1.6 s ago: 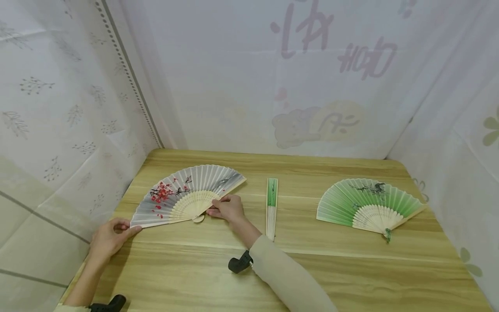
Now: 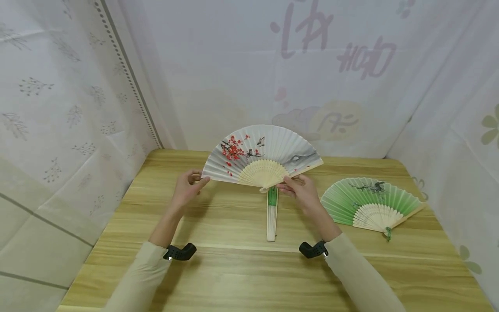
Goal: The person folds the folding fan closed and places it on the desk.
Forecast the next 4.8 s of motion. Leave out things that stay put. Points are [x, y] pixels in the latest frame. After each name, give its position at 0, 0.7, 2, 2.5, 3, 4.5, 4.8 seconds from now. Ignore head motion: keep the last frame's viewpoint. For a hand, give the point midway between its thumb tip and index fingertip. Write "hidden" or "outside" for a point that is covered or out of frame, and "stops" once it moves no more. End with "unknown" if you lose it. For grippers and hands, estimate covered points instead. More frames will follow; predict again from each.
white and grey folding fan with red blossoms: [263, 157] [277, 157] [275, 158] [274, 159] [273, 161] stops
left hand: [200, 177] [215, 172] [213, 167] [213, 166] [214, 166] [219, 162] [220, 162]
right hand: [278, 179] [293, 182] [289, 181] [286, 180] [284, 182] stops

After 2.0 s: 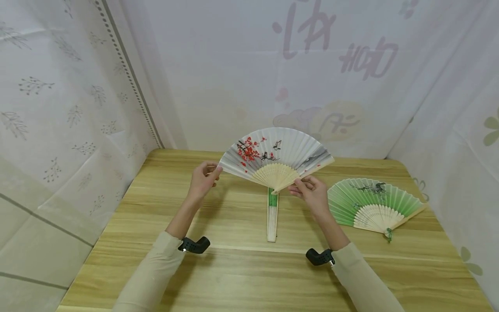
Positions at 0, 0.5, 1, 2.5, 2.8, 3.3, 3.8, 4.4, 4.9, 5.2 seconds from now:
white and grey folding fan with red blossoms: [276, 159] [274, 160] [273, 161] [274, 164] [273, 164] [273, 165] [272, 166] stops
left hand: [214, 167] [214, 166] [214, 166] [220, 163] [221, 162] [222, 162] [225, 163] stops
right hand: [290, 182] [287, 181] [285, 182] [284, 183] [284, 183] [284, 183] [282, 185] stops

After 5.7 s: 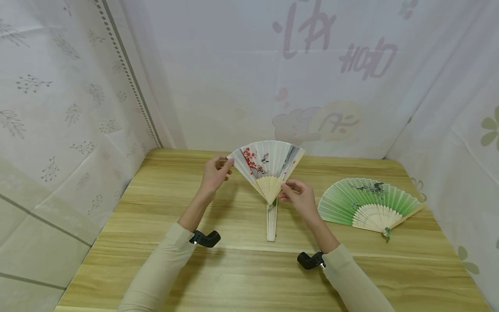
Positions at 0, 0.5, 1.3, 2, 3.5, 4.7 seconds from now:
left hand: [226, 161] [227, 161] [230, 161] [231, 161] [238, 159] [242, 160]

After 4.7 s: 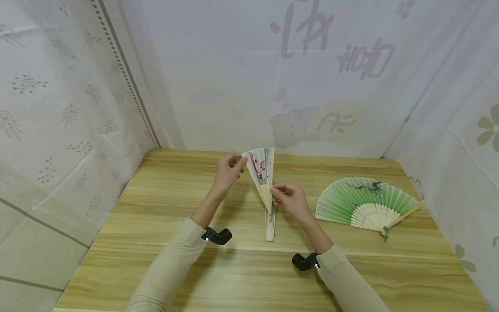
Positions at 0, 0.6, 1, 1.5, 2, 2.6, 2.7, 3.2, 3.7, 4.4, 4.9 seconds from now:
left hand: [240, 160] [243, 159] [242, 159] [243, 159] [243, 159] [250, 169] [249, 169] [252, 170] [253, 177] stops

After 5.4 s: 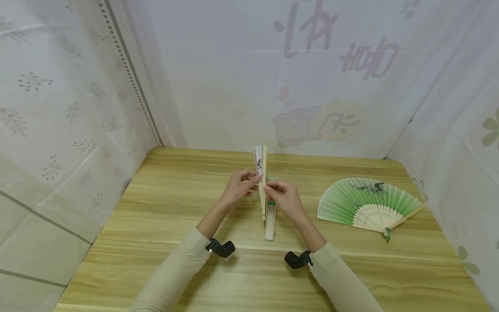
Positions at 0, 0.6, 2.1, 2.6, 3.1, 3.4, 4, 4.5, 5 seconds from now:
white and grey folding fan with red blossoms: [262, 182] [263, 183] [246, 194] [238, 200] [231, 205] [227, 206] [222, 207] stops
left hand: [255, 178] [256, 178] [236, 192] [228, 198] [221, 202] [217, 203] [210, 205] [209, 207] [216, 204]
right hand: [258, 187] [260, 188] [243, 197] [234, 202] [228, 205] [224, 206] [218, 209] [221, 208] [240, 199]

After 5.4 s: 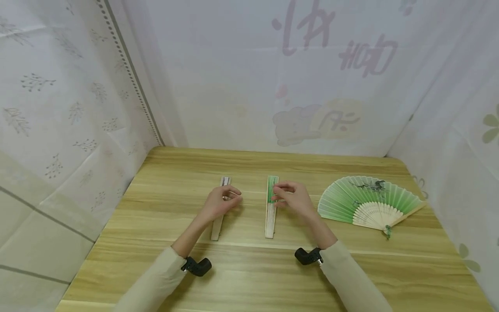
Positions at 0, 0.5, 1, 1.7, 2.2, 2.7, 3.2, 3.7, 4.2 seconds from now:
left hand: [234, 198] [261, 198] [284, 204] [307, 213] [315, 219] stops
right hand: [268, 189] [293, 189] [320, 195] [364, 204] [400, 210] [409, 219] [401, 219] stops

